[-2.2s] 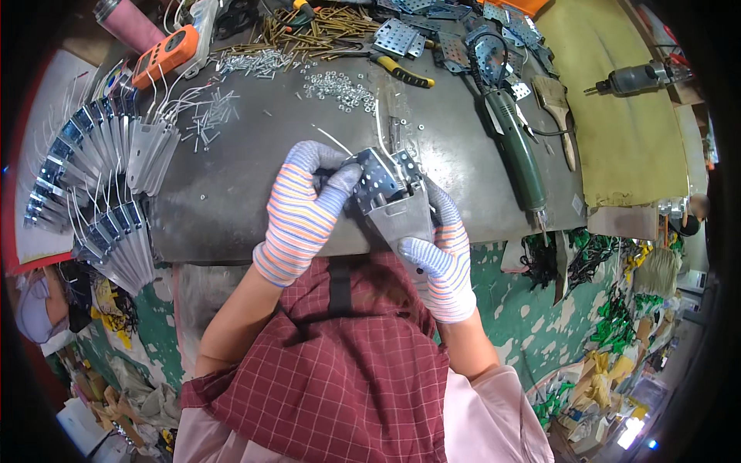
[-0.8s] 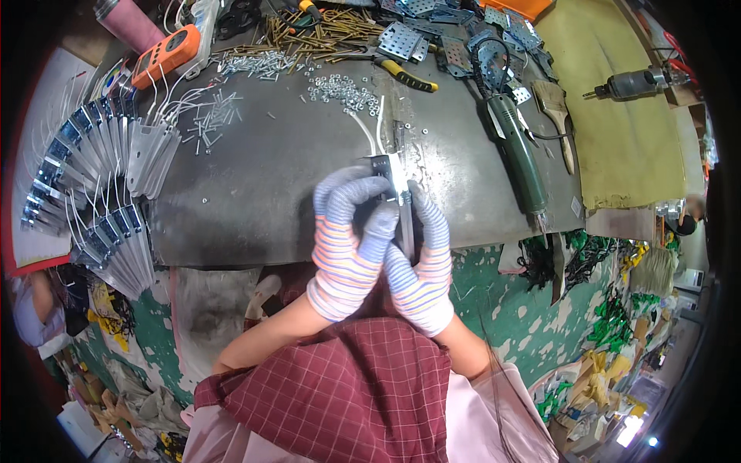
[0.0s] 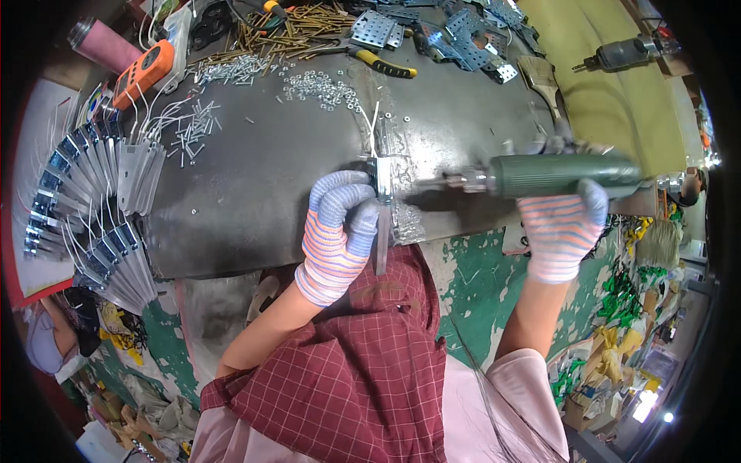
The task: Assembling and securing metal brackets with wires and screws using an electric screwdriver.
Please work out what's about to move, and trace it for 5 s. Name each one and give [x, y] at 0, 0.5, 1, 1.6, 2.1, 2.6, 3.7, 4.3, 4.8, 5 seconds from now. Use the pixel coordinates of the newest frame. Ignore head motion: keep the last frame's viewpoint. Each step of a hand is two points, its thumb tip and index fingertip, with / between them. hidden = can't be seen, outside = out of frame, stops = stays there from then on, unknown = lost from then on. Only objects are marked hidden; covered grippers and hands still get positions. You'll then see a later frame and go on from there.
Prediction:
gray tapered metal plate with white wires: [383, 225] [379, 232] [381, 232] [383, 227] [383, 227] [383, 227] [380, 227] [380, 227] [370, 225] [367, 230]
blue perforated metal bracket: [380, 176] [378, 181] [383, 180] [380, 179] [380, 179] [380, 179] [375, 177] [378, 178] [365, 181] [357, 182]
green electric screwdriver: [550, 176] [498, 209] [501, 208] [504, 207] [502, 207] [503, 206] [499, 205] [501, 209] [503, 210] [495, 205]
left hand: [377, 204]/[367, 190] [372, 208]/[365, 197] [376, 207]/[372, 192] [302, 117]/[299, 95] [304, 123]/[306, 107] [316, 128]/[306, 115] [352, 202]/[364, 195] [364, 209]/[360, 197] [367, 232]/[344, 198] [357, 229]/[337, 197]
right hand: [592, 183]/[578, 143] [542, 205]/[523, 180] [540, 206]/[524, 185] [545, 207]/[530, 183] [546, 205]/[525, 174] [547, 205]/[525, 171] [541, 204]/[522, 168] [543, 209]/[527, 171] [544, 208]/[530, 192] [536, 201]/[524, 185]

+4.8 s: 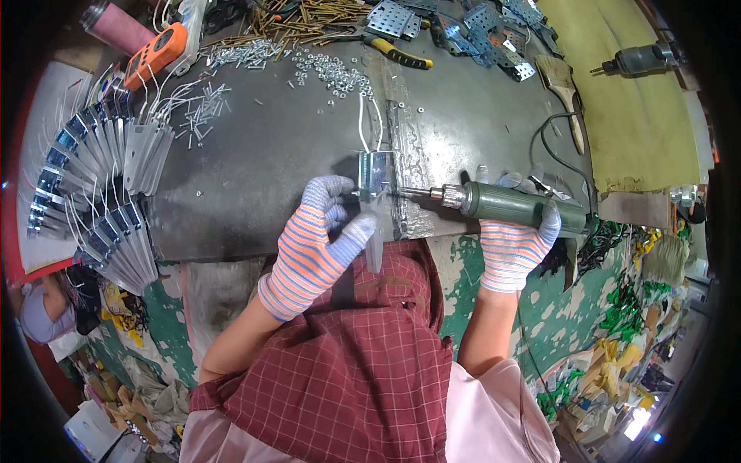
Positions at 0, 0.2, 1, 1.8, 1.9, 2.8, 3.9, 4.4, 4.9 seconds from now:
gray tapered metal plate with white wires: [375, 216] [372, 222] [391, 165] [392, 164] [391, 165] [381, 172] [321, 182] [92, 309] [101, 288]
blue perforated metal bracket: [372, 171] [364, 172] [387, 220] [389, 220] [389, 221] [376, 220] [346, 163] hidden hidden
green electric screwdriver: [513, 206] [505, 200] [512, 215] [512, 213] [513, 212] [512, 213] [533, 115] [521, 137] [521, 137]
left hand: [371, 223]/[349, 187] [361, 220]/[342, 186] [350, 242]/[366, 230] [343, 178]/[348, 169] [349, 197]/[361, 184] [363, 204]/[361, 198] [337, 211]/[311, 173] [108, 282]/[90, 293] [134, 278]/[94, 291]
right hand: [555, 207]/[542, 190] [548, 200]/[535, 182] [559, 217]/[539, 184] [557, 214]/[538, 190] [555, 212]/[535, 188] [556, 217]/[545, 185] [536, 148]/[555, 117] [406, 172]/[413, 143] [404, 172]/[407, 148]

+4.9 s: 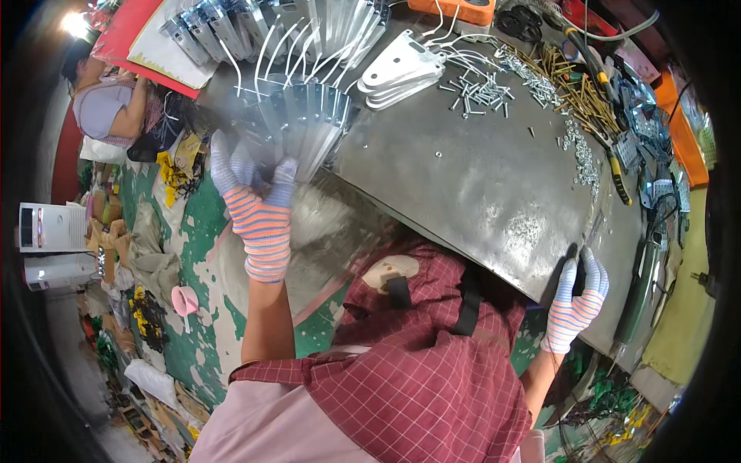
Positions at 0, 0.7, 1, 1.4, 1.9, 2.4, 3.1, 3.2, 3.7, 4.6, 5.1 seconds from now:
gray tapered metal plate with white wires: [241, 141] [242, 133] [259, 150] stops
gray tapered metal plate with white wires: [397, 60] [397, 60] [397, 60] [463, 143] [526, 264] [517, 236] [520, 252] [523, 263] [482, 236] [449, 202] [420, 189]
blue perforated metal bracket: hidden hidden hidden hidden hidden hidden [564, 236] [553, 215] [504, 188] [452, 146] [417, 130]
left hand: [292, 164]/[223, 135] [307, 156]/[216, 129] [427, 133]/[398, 82] [445, 92]/[424, 58] [542, 255]/[545, 229] [529, 215]/[536, 206] [534, 229]/[545, 220] [537, 238]/[550, 230] [489, 192]/[500, 195] [436, 158]/[446, 156] [395, 143]/[423, 142]
right hand: [575, 265]/[588, 250] [570, 265]/[584, 250] [571, 264]/[586, 250] [563, 270]/[578, 256] [647, 241]/[643, 234] [665, 187]/[670, 180] [578, 236]/[594, 233] [569, 219]/[585, 215] [532, 187]/[545, 179] [490, 173]/[499, 169] [480, 121]/[496, 109]

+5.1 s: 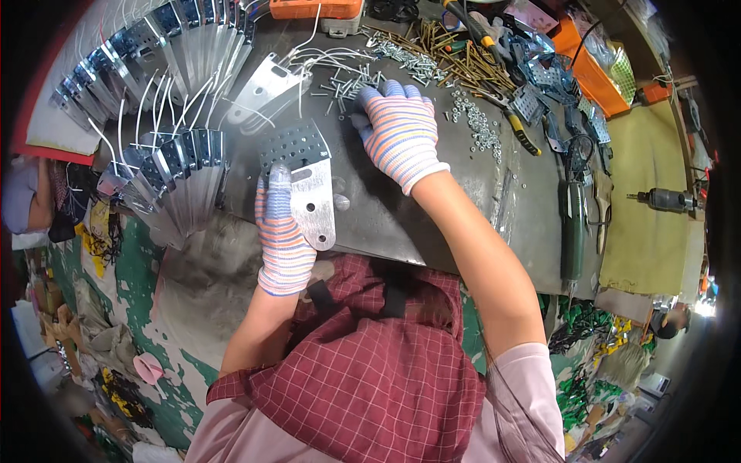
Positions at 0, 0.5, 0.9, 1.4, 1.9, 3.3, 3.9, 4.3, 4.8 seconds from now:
gray tapered metal plate with white wires: [313, 204] [380, 218] [391, 242] [521, 243] [538, 244] [541, 237] [543, 236] [533, 236] [527, 252]
blue perforated metal bracket: [294, 147] [382, 159] [402, 171] [531, 219] [552, 223] [558, 215] [560, 214] [551, 214] [542, 227]
left hand: [275, 167]/[304, 156] [377, 192]/[382, 175] [394, 197]/[395, 183] [517, 251]/[511, 224] [512, 240]/[517, 229] [448, 236]/[457, 222] [454, 238]/[464, 222] [470, 195]/[477, 185] [557, 129]/[559, 114]
right hand: [359, 117]/[374, 100] [388, 194]/[391, 173] [405, 223]/[438, 197] [505, 254]/[537, 228] [524, 248]/[559, 235] [527, 248]/[564, 232] [529, 248]/[566, 232] [519, 242]/[556, 229] [509, 257]/[546, 247]

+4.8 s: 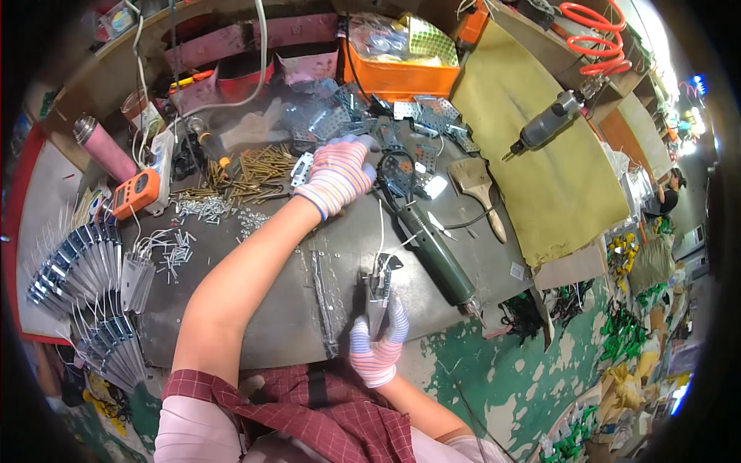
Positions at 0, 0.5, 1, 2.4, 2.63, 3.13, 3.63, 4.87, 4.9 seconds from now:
green electric screwdriver: [438, 255] [438, 255] [438, 255] [431, 240] [457, 235] [419, 321] stops
gray tapered metal plate with white wires: [376, 310] [376, 316] [349, 330] [309, 352] stops
blue perforated metal bracket: [382, 278] [383, 282] [345, 290] [314, 310] stops
blue perforated metal bracket: hidden [323, 168] [279, 311] [303, 308] [302, 307] [308, 312] stops
left hand: [364, 166]/[364, 148] [319, 173]/[318, 155] [269, 308]/[262, 296] [309, 331]/[300, 321] [309, 331]/[299, 321] [301, 333]/[297, 321] [303, 335]/[300, 323] [287, 329]/[295, 319] [288, 329]/[296, 319]
right hand: [364, 322]/[392, 296] [362, 324]/[389, 298] [347, 347]/[370, 300] [433, 263]/[451, 231] [448, 251]/[463, 227] [462, 309]/[441, 301] [451, 311]/[438, 297] stops

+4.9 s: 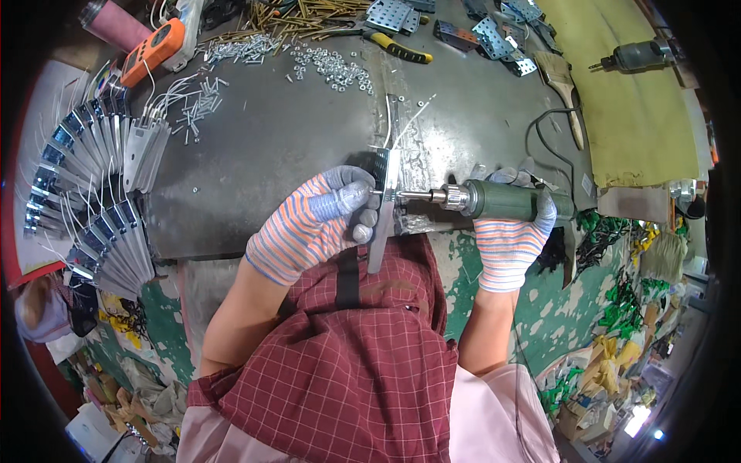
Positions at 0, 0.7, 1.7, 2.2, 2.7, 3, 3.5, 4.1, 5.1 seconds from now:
green electric screwdriver: [507, 201] [505, 204] [503, 201] [511, 196] [519, 216] [520, 214] [518, 211] [514, 210] [534, 202]
gray tapered metal plate with white wires: [381, 226] [382, 225] [371, 227] [373, 201] [401, 162] stops
blue perforated metal bracket: [393, 170] [392, 169] [369, 173] [372, 175] [405, 215] [405, 215] [405, 215] [401, 215] [407, 216]
blue perforated metal bracket: [381, 168] [384, 168] [353, 175] [358, 181] [394, 215] [394, 215] [394, 215] [391, 215] [399, 216]
left hand: [353, 190]/[366, 177] [368, 189]/[370, 183] [361, 223]/[340, 186] [365, 238]/[347, 194] [343, 189]/[364, 175] [338, 115]/[341, 89] [356, 156]/[363, 147] [363, 193]/[381, 181] [380, 183]/[390, 156]
right hand: [548, 196]/[532, 178] [544, 200]/[533, 183] [547, 200]/[530, 182] [561, 202]/[555, 181] [559, 217]/[542, 196] [565, 217]/[546, 193] [563, 212]/[546, 189] [555, 210]/[537, 177] [584, 206]/[567, 172]

